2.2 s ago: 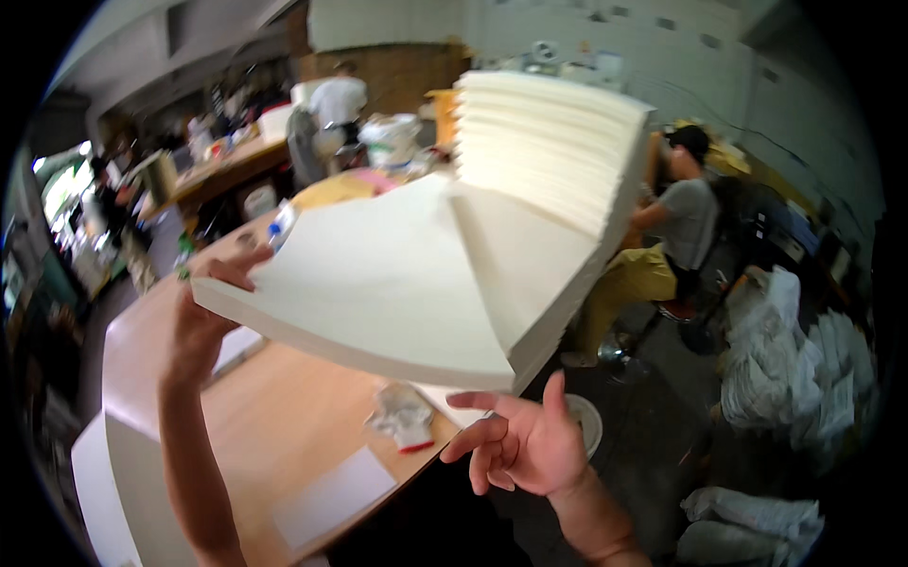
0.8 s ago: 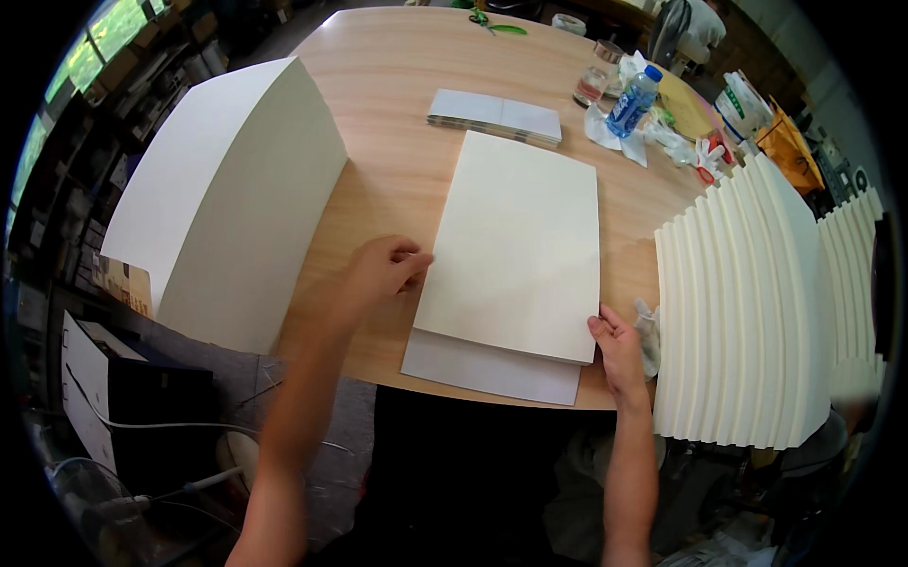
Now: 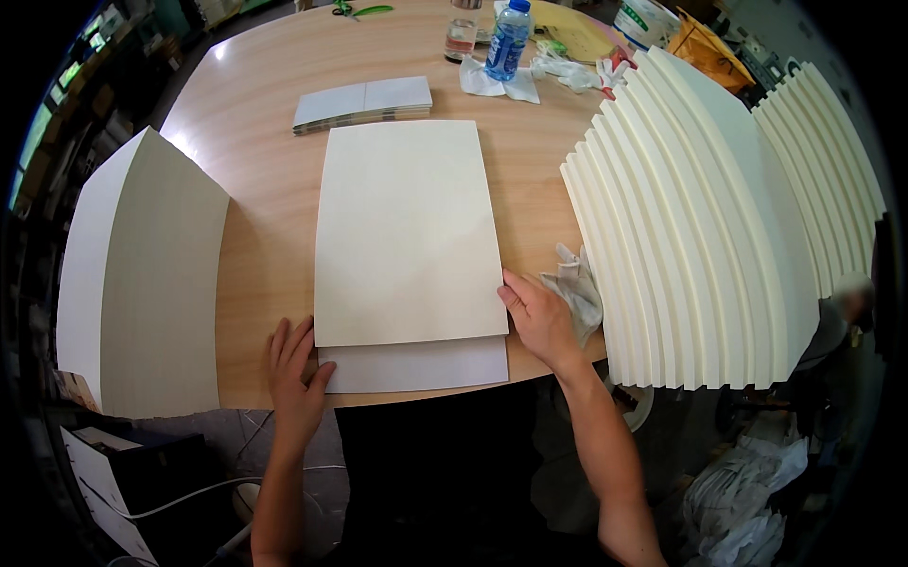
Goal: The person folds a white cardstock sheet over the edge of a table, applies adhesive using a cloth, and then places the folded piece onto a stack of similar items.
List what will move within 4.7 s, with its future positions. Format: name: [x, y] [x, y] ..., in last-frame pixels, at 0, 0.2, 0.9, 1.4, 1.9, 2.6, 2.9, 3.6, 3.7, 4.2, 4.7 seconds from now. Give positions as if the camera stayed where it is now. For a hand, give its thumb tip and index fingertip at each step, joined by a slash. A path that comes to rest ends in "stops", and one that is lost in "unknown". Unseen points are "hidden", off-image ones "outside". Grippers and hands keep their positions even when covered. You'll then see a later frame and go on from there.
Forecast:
white paper book block: [409, 230] [407, 231] [403, 231] [403, 231] [403, 219] [406, 222] [404, 216] [414, 219] [414, 220] [407, 209] [405, 217]
printed paper spine strip: [413, 366] [413, 366] [425, 366] [419, 367] [399, 333] [416, 326] [415, 325] [433, 329] [437, 332] [413, 332] [420, 326]
white work glove with red cuff: [575, 289] [575, 289] [575, 289] [575, 289] [575, 289] [575, 289] [552, 300] [550, 292] [540, 299] [440, 304] [510, 297]
left hand: [330, 368]/[316, 330] [328, 367]/[314, 329] [410, 393]/[408, 372] [393, 389]/[405, 367] [353, 335]/[341, 325] [377, 320]/[368, 301] [401, 306]/[474, 309] [431, 315]/[491, 320] [452, 310]/[487, 319] [438, 294]/[445, 294] [398, 312]/[465, 307]
right hand: [500, 290]/[502, 275] [498, 293]/[501, 275] [530, 364]/[525, 350] [490, 383]/[509, 328] [467, 342]/[482, 320] [470, 309]/[489, 310] [544, 290]/[549, 271] [553, 299]/[557, 291] [546, 306]/[549, 295] [450, 344]/[441, 328] [528, 336]/[521, 314]

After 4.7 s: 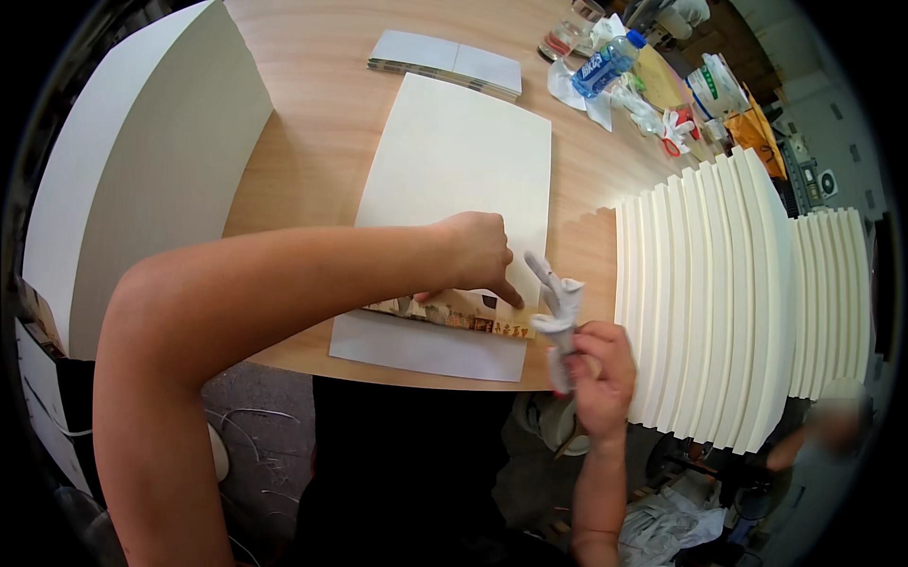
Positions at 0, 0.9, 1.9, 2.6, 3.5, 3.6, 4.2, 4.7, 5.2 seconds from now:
white paper book block: [460, 196] [452, 192] [483, 204] [517, 173] [47, 194] [43, 194] hidden hidden hidden
printed paper spine strip: [448, 312] [464, 307] [457, 307] [516, 240] [49, 282] [46, 281] [26, 302] [26, 302] hidden
white work glove with red cuff: [558, 315] [383, 311] [584, 302] [595, 315] [595, 315] [595, 315] [595, 315] [595, 315] [588, 303]
left hand: [428, 291]/[495, 305] [432, 286]/[509, 301] [419, 290]/[498, 282] [467, 191]/[468, 185] [58, 280]/[40, 239] [54, 280]/[36, 241] [379, 369]/[390, 279] [388, 367]/[419, 286] [746, 352]/[771, 338]
right hand: [558, 354]/[561, 333] [411, 332]/[412, 321] [580, 334]/[579, 321] [565, 222]/[521, 227] [111, 104]/[145, 108] [120, 96]/[149, 108] [473, 358]/[506, 293] [471, 370]/[515, 325] [558, 321]/[576, 311]

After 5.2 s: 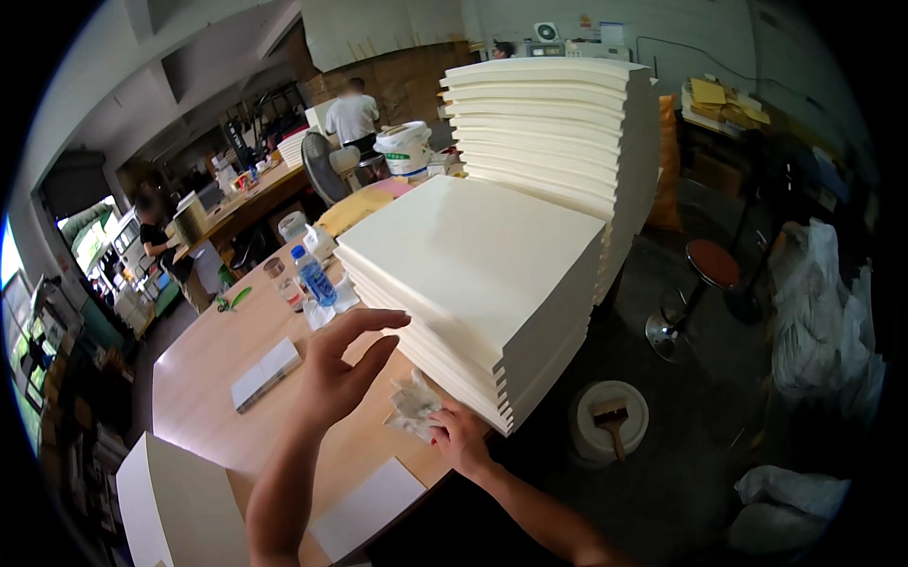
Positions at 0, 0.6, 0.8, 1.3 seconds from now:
white work glove with red cuff: [416, 407] [436, 405] stops
white paper book block: [475, 255] [475, 257] [480, 251] [476, 230]
left hand: [395, 347]/[400, 312] [457, 336]/[472, 317] [456, 331]/[470, 315] [449, 284]/[447, 258]
right hand: [432, 429]/[428, 414] [427, 458]/[433, 428] [440, 431]/[460, 397] [435, 424]/[469, 404]

